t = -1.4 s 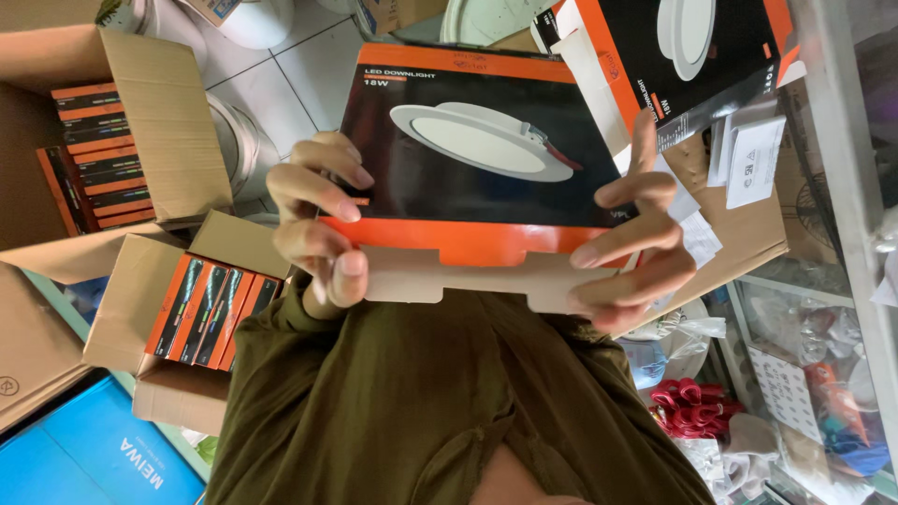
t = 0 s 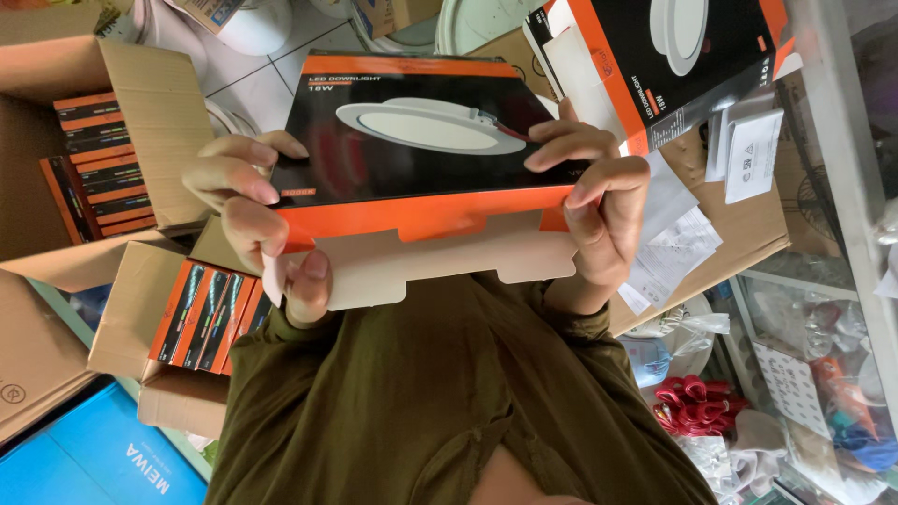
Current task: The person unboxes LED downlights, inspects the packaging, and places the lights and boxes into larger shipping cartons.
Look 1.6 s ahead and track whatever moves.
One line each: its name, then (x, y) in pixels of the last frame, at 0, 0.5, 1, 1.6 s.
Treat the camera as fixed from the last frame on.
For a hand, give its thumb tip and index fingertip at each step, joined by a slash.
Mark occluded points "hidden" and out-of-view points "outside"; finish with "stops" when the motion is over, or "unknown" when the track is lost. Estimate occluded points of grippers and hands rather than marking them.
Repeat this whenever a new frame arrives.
black and orange LED downlight box: (425, 159) (430, 161) (458, 158) (465, 162)
left hand: (321, 254)/(286, 235) (329, 271)/(298, 246) (345, 275)/(323, 235) (366, 236)/(325, 204)
right hand: (567, 193)/(584, 193) (567, 218)/(585, 203) (595, 243)/(610, 191) (606, 237)/(625, 183)

